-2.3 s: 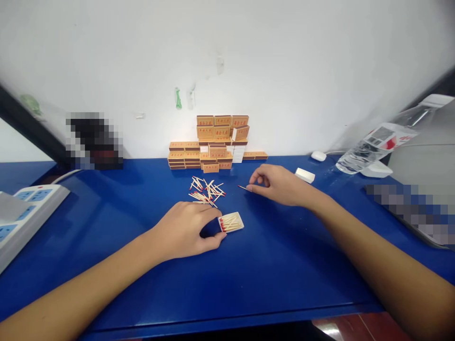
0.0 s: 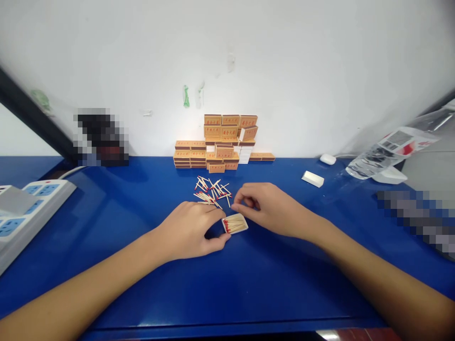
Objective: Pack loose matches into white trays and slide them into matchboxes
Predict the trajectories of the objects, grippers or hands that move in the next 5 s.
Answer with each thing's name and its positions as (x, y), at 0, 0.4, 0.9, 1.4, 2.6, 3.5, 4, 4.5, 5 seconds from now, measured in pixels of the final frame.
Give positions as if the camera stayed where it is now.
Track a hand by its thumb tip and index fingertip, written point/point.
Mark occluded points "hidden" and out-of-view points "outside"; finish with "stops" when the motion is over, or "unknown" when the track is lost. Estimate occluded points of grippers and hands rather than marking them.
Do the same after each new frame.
white matchbox tray: (235, 224) (234, 220) (239, 234) (232, 220) (240, 238) (238, 229) stops
red-tipped wooden match: hidden hidden hidden hidden (219, 193) (256, 202) (241, 219) (251, 221) (234, 218)
left hand: (226, 233)/(221, 227) (224, 230)/(221, 221) (227, 242)/(224, 233) (224, 228)/(219, 222) (228, 247)/(223, 239) (227, 237)/(227, 227) (227, 235)/(225, 227) (227, 238)/(221, 230) (232, 241)/(220, 236)
right hand: (234, 207)/(239, 211) (238, 199)/(241, 203) (231, 198)/(232, 199) (234, 200)/(236, 203) (222, 194)/(231, 198) (254, 201)/(261, 205) (245, 218)/(251, 221) (251, 217)/(258, 217) (238, 218)/(247, 228)

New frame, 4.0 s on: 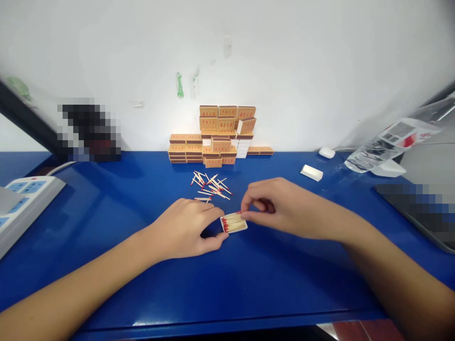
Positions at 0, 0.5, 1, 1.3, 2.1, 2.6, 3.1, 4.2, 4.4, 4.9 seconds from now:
red-tipped wooden match: (237, 214) (248, 216) (231, 213) hidden hidden hidden hidden hidden hidden hidden
red-tipped wooden match: (255, 200) (255, 200) (255, 200) (255, 200) (255, 200) (255, 200) (233, 215) hidden hidden hidden
red-tipped wooden match: hidden hidden hidden hidden hidden hidden hidden (222, 195) (222, 195) (231, 200)
left hand: (224, 231)/(222, 223) (224, 234)/(218, 226) (229, 237)/(216, 232) (227, 235)/(213, 231) (235, 236)/(220, 215) (225, 225)/(220, 215) (224, 225)/(220, 217) (234, 237)/(217, 221) (228, 232)/(216, 223) (226, 232)/(216, 223)
right hand: (243, 213)/(248, 216) (249, 212)/(256, 212) (235, 214)/(244, 223) (237, 202)/(238, 207) (258, 192)/(259, 194) (261, 199)/(264, 200) (244, 208)/(244, 213) (233, 208)/(247, 228) (231, 193)/(237, 200) (237, 198)/(241, 201)

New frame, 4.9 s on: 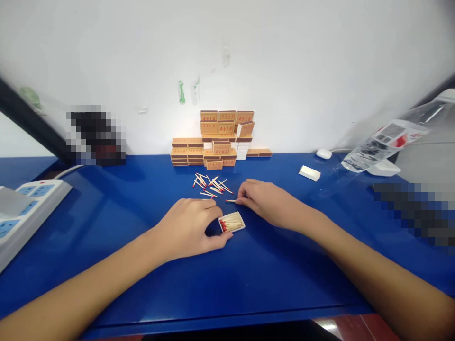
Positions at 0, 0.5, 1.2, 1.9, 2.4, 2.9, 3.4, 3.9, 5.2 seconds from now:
white matchbox tray: (232, 224) (230, 222) (231, 222) (235, 228) (234, 228) (228, 225) (239, 250) (231, 229) (226, 224)
red-tipped wooden match: (232, 201) (227, 219) (232, 220) hidden hidden hidden hidden hidden hidden
red-tipped wooden match: (227, 189) (227, 189) (227, 189) (226, 189) (235, 201) (227, 224) hidden hidden hidden
red-tipped wooden match: hidden hidden hidden hidden hidden hidden (206, 206) (234, 206) hidden
left hand: (228, 232)/(218, 224) (226, 228)/(216, 223) (226, 229)/(219, 221) (230, 239)/(221, 229) (230, 238)/(218, 230) (224, 235)/(211, 228) (233, 266)/(218, 252) (226, 243)/(214, 235) (237, 246)/(209, 229)
right hand: (238, 199)/(242, 202) (234, 218)/(237, 222) (242, 218)/(247, 225) (230, 194)/(237, 198) (238, 197)/(235, 199) (235, 221)/(237, 226) (209, 207)/(205, 201) (235, 204)/(240, 207) (231, 205)/(222, 202)

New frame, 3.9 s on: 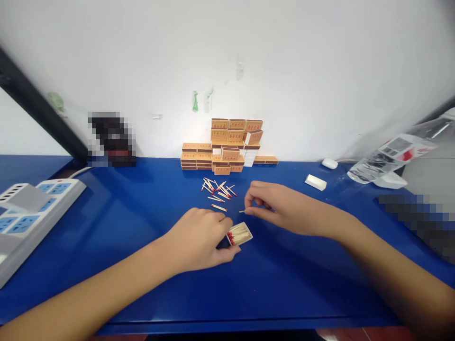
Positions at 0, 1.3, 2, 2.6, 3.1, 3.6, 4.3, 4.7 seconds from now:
white matchbox tray: (240, 234) (235, 228) (238, 228) (242, 229) (243, 229) (242, 230) (242, 235) (236, 224)
red-tipped wooden match: hidden hidden (231, 200) (243, 222) hidden hidden hidden hidden
red-tipped wooden match: (219, 207) (219, 207) (219, 207) (219, 207) (219, 207) (219, 207) (220, 207) (235, 219)
left hand: (235, 247)/(222, 238) (245, 250)/(218, 232) (244, 245)/(222, 234) (244, 246)/(230, 238) (247, 248)/(231, 231) (244, 240)/(228, 233) (239, 243)/(224, 237) (233, 231)/(221, 227)
right hand: (244, 209)/(249, 212) (239, 210)/(230, 207) (240, 203)/(241, 205) (245, 218)/(256, 230) (255, 215)/(251, 220) (257, 221)/(247, 224) (227, 206)/(229, 208) (242, 215)/(246, 218)

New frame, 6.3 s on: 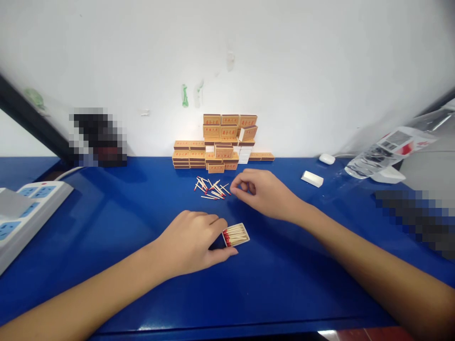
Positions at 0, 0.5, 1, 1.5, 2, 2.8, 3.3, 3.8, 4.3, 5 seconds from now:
white matchbox tray: (236, 235) (233, 235) (226, 223) (226, 224) (230, 223) (230, 224) (232, 226) (232, 226) (230, 219) (232, 219)
orange matchbox sleeve: (267, 156) (267, 156) (267, 156) (267, 156) (267, 156) (267, 156) (267, 156) (267, 156) (269, 152) (218, 188)
red-tipped wooden match: hidden (217, 189) (230, 206) (226, 219) (228, 222) (229, 223) hidden hidden hidden hidden
left hand: (233, 248)/(220, 234) (234, 250)/(214, 237) (232, 237)/(210, 229) (229, 235)/(212, 227) (227, 230)/(214, 224) (226, 232)/(214, 224) (226, 236)/(216, 224) (226, 232)/(221, 221) (229, 229)/(221, 208) (213, 200)/(213, 183)
right hand: (235, 189)/(234, 193) (223, 194)/(228, 197) (232, 208)/(239, 219) (235, 214)/(228, 215) (233, 219)/(231, 223) (233, 217)/(235, 222) (229, 186)/(233, 189) (275, 160)/(271, 149) (272, 150)/(277, 158) (238, 233)/(236, 213)

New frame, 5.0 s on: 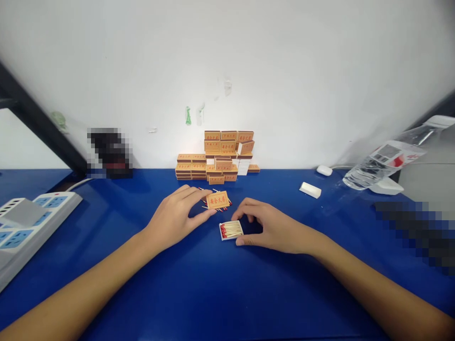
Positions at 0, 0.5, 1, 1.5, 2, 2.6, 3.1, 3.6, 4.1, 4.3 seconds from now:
white matchbox tray: (231, 230) (240, 207) (242, 203) (241, 200) (240, 201) hidden hidden hidden hidden hidden
white matchbox tray: (310, 190) (310, 190) (310, 190) (310, 190) (310, 190) (310, 190) (310, 190) (310, 188) (221, 233) (220, 234)
orange matchbox sleeve: (218, 200) (220, 205) (220, 203) (220, 200) (223, 200) (219, 191) (197, 158) (181, 164) stops
left hand: (213, 211)/(213, 194) (214, 214)/(218, 195) (213, 210)/(220, 195) (215, 209)/(219, 194) (216, 211)/(221, 193) (211, 199)/(212, 182) (194, 163)/(196, 163) (195, 181)/(195, 173) (216, 244)/(215, 223) (213, 243)/(208, 230)
right hand: (237, 244)/(235, 224) (246, 213)/(239, 201) (247, 209)/(240, 196) (244, 206)/(241, 193) (241, 210)/(238, 196) (232, 219)/(230, 186) (261, 190)/(255, 189) (310, 193)/(317, 191) (224, 222)/(227, 216) (224, 197)/(234, 199)

